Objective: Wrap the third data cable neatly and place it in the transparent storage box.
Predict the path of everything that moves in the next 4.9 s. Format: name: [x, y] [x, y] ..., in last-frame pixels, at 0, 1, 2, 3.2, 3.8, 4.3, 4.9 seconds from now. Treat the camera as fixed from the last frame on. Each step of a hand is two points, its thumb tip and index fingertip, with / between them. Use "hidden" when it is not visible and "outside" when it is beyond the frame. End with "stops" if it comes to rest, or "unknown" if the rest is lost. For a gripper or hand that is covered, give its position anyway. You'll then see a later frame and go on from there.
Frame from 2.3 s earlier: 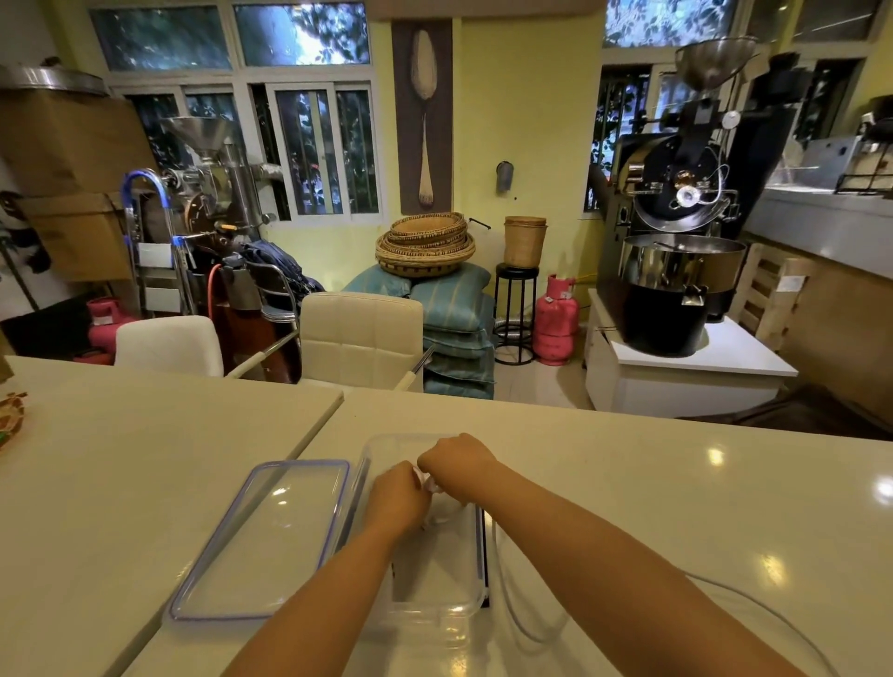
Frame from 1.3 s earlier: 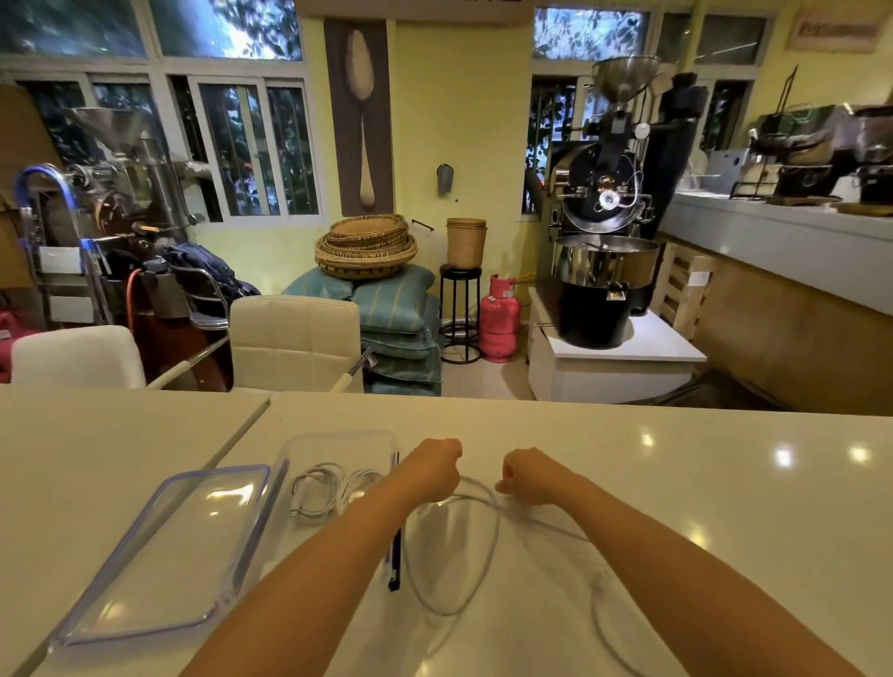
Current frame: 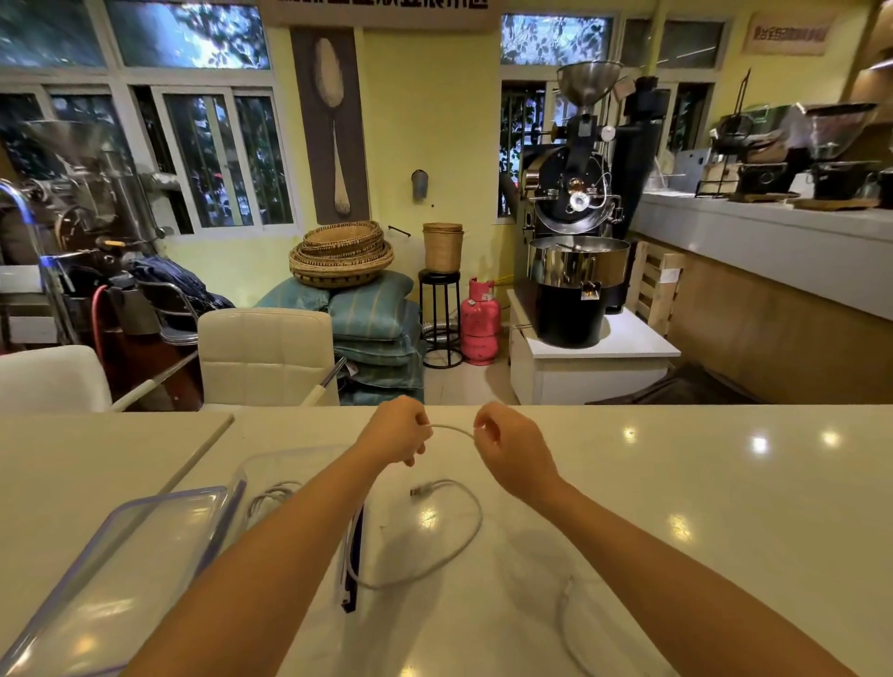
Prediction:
light grey data cable: [453, 537] [504, 532] [515, 469] [634, 470] [522, 382] [495, 367] [496, 387]
left hand: [426, 425]/[427, 434] [421, 477]/[425, 473] [502, 258]/[529, 245] [464, 339]/[481, 362] [539, 372]/[563, 423] [500, 280]/[535, 300] [508, 359]/[524, 408]
right hand: [478, 426]/[471, 429] [508, 379]/[498, 378] [445, 311]/[435, 311] [474, 383]/[472, 389] [536, 319]/[520, 317] [470, 369]/[455, 391] [506, 344]/[519, 354]

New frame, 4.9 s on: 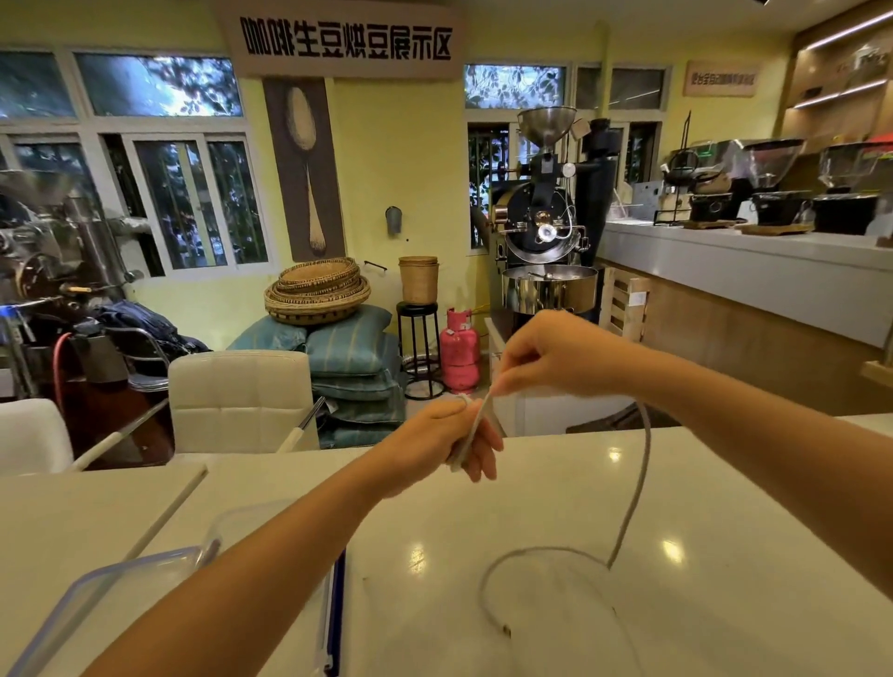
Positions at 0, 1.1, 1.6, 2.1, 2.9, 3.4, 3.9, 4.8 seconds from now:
light grey data cable: [472, 430] [434, 352] [465, 411] [464, 349] [448, 433] [435, 383] [422, 373] [420, 405]
left hand: [483, 400]/[501, 449] [453, 321]/[475, 359] [488, 372]/[509, 428] [465, 289]/[505, 320] [475, 428]/[476, 462] [473, 329]/[470, 355] [452, 356]/[473, 386] [450, 418]/[474, 409]
right hand: [479, 386]/[492, 396] [437, 406]/[437, 422] [486, 336]/[488, 337] [415, 405]/[412, 423] [474, 379]/[481, 384] [436, 375]/[439, 391] [424, 454]/[407, 443] [473, 378]/[458, 399]

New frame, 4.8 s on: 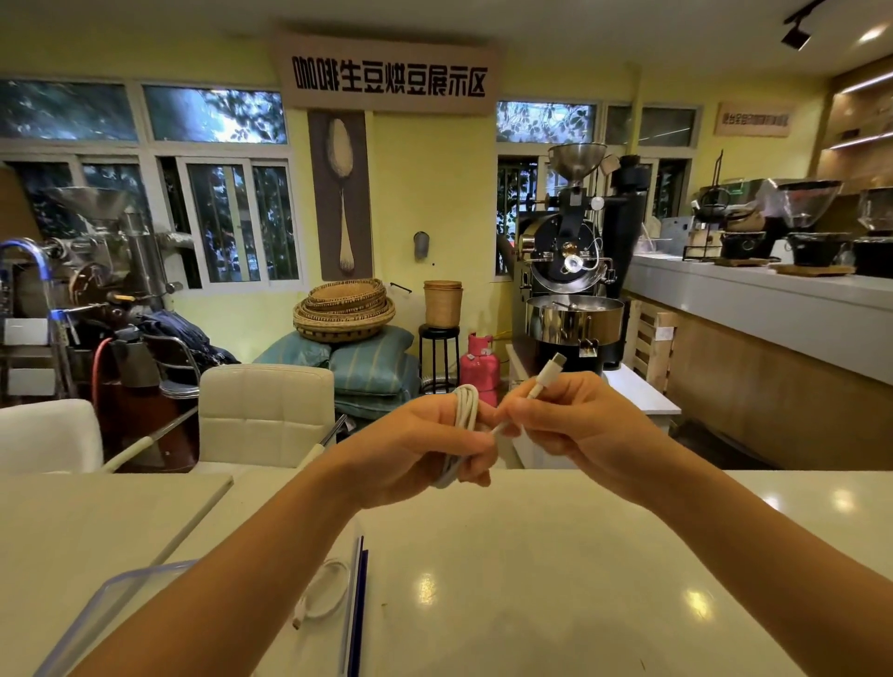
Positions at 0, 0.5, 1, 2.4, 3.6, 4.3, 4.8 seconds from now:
light grey data cable: [460, 433] [471, 459] [496, 442] [474, 420] [465, 428] [397, 473] [292, 553]
left hand: [488, 447]/[512, 440] [509, 449]/[534, 459] [492, 402]/[515, 427] [460, 390]/[477, 405] [450, 391]/[461, 411] [400, 444]/[399, 446] [291, 531]/[285, 540]
right hand: [515, 410]/[499, 430] [501, 406]/[492, 414] [508, 383]/[510, 382] [496, 380]/[483, 364] [473, 405]/[498, 385] [409, 439]/[413, 432] [312, 530]/[312, 530]

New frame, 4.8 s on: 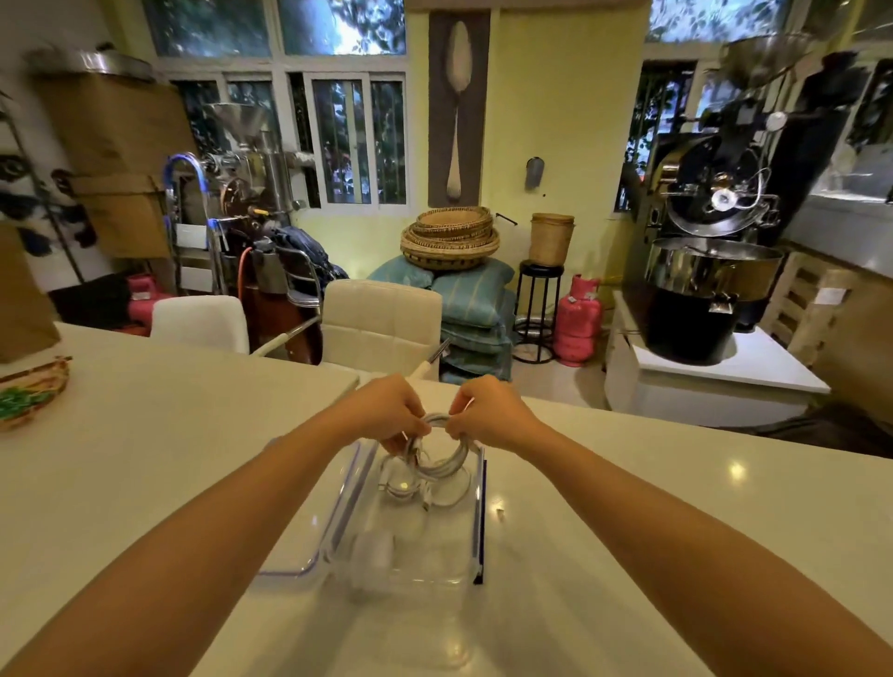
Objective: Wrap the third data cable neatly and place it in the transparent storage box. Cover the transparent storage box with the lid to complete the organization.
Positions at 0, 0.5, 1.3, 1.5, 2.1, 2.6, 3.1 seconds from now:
light grey data cable: [437, 445] [429, 541] [424, 550] stops
clear lid with blue rim: [307, 514] [307, 514] [307, 514] [307, 514] [252, 505] [309, 440] [401, 490]
left hand: [427, 428]/[423, 434] [419, 521]/[414, 528] [316, 416]/[321, 413] [250, 459]/[240, 459] [233, 492]/[240, 502] [285, 438]/[283, 427] [360, 475]/[367, 467]
right hand: [447, 430]/[447, 430] [435, 521]/[441, 509] [364, 431]/[377, 420] [289, 441]/[306, 425] [289, 479]/[329, 468] [359, 411]/[377, 385] [441, 465]/[463, 444]

